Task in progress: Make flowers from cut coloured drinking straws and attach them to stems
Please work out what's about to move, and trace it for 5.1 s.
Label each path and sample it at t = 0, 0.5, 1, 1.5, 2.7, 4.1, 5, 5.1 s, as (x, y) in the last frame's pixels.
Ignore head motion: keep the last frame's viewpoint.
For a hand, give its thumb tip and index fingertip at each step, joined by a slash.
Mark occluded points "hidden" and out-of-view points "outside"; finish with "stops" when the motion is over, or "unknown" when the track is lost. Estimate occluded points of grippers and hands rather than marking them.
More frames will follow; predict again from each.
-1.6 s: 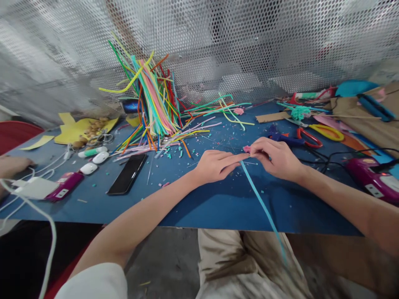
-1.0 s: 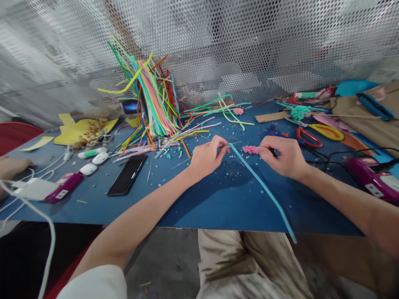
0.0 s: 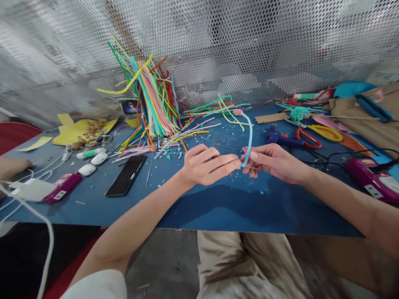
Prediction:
light blue pipe cleaner: (251, 137) (267, 132) (304, 144) (282, 126) (282, 124) (303, 122) (299, 118) (304, 119)
left hand: (232, 168)/(238, 165) (233, 170)/(239, 169) (237, 168)/(235, 164) (240, 167)/(238, 163) (236, 159)/(236, 162) (235, 157)/(235, 162) (235, 159)/(233, 161) (234, 160)/(234, 163)
right hand: (250, 157)/(244, 166) (246, 172)/(245, 177) (244, 170)/(243, 168) (244, 167)/(245, 168) (243, 163)/(243, 164) (243, 161)/(244, 163) (243, 164)/(242, 165) (243, 166)/(241, 165)

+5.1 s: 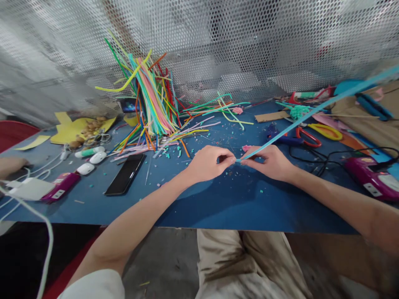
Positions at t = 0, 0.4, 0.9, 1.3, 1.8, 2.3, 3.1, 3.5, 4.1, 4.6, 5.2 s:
light blue pipe cleaner: (304, 117) (261, 128) (271, 128) (303, 123) (302, 143) (270, 129) (303, 184) (278, 132) (277, 133) (303, 171) (290, 121)
left hand: (234, 159)/(234, 162) (235, 160)/(236, 154) (232, 159)/(232, 156) (237, 160)/(235, 161) (238, 160)/(236, 158) (231, 159)/(235, 157) (239, 159)/(235, 161) (228, 155)/(236, 154) (229, 157)/(238, 158) (235, 158)/(235, 158) (233, 156)/(237, 153)
right hand: (243, 165)/(241, 164) (245, 157)/(246, 160) (244, 159)/(244, 160) (244, 162)/(244, 163) (246, 160)/(247, 162) (245, 161)/(245, 163) (250, 164)/(246, 163) (246, 157)/(249, 159) (246, 161)/(249, 164) (250, 162)/(244, 160) (247, 155)/(249, 158)

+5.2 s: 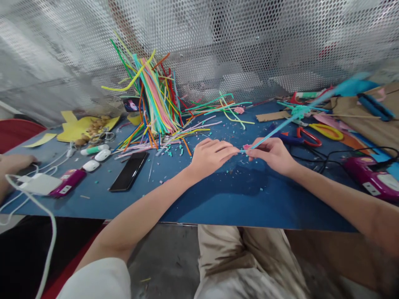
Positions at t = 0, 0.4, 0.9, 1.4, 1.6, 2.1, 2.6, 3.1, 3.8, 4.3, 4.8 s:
light blue pipe cleaner: (291, 120) (273, 128) (246, 138) (254, 133) (266, 129) (303, 129) (303, 125) (298, 111) (256, 133) (255, 143) (255, 139)
right hand: (248, 153)/(250, 156) (246, 156)/(248, 161) (246, 157)/(245, 160) (246, 162)/(247, 164) (246, 164)/(244, 165) (246, 160)/(245, 162) (246, 157)/(244, 157) (246, 154)/(245, 154) (246, 157)/(249, 160) (247, 162)/(255, 169) (245, 162)/(251, 168)

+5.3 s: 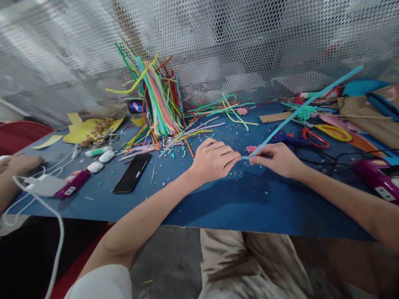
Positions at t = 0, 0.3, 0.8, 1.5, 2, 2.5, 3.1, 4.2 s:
light blue pipe cleaner: (294, 114) (309, 130) (284, 107) (264, 130) (255, 147) (272, 131) (308, 178) (265, 130)
left hand: (239, 160)/(239, 158) (240, 161)/(239, 160) (239, 160)/(238, 162) (237, 161)/(243, 158) (236, 172)/(242, 170) (237, 164)/(238, 160) (241, 158)/(240, 159) (228, 156)/(241, 155)
right hand: (250, 161)/(252, 163) (251, 162)/(249, 160) (251, 162)/(249, 162) (250, 160)/(254, 163) (253, 170)/(257, 174) (249, 168)/(249, 170) (260, 161)/(250, 159) (250, 156)/(252, 161)

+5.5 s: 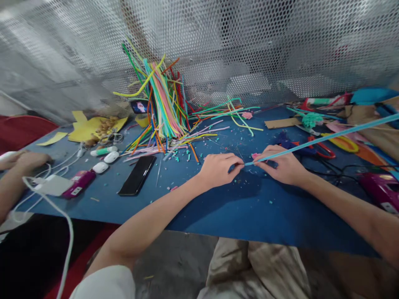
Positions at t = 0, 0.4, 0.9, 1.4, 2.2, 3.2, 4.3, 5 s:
light blue pipe cleaner: (312, 142) (309, 134) (316, 132) (315, 132) (318, 143) (280, 142) (319, 168) (325, 143)
left hand: (242, 166)/(241, 165) (242, 165)/(242, 165) (242, 165)/(245, 162) (243, 162)/(243, 163) (242, 162)/(243, 164) (243, 167)/(247, 163) (244, 163)/(242, 163) (238, 158)/(239, 156)
right hand: (257, 165)/(254, 163) (258, 164)/(256, 163) (259, 163)/(257, 162) (259, 164)/(255, 162) (261, 165)/(257, 161) (260, 162)/(263, 166) (259, 163)/(255, 162) (264, 156)/(263, 160)

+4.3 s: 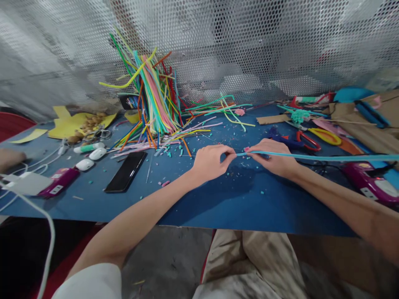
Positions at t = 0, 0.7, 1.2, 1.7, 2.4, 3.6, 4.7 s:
light blue pipe cleaner: (305, 157) (311, 134) (310, 134) (297, 134) (299, 135) (262, 148) (308, 166)
right hand: (251, 156)/(246, 155) (255, 148)/(254, 153) (255, 150)/(252, 152) (250, 153)/(250, 158) (250, 155)/(247, 156) (247, 161)/(250, 166) (255, 155)/(246, 153)

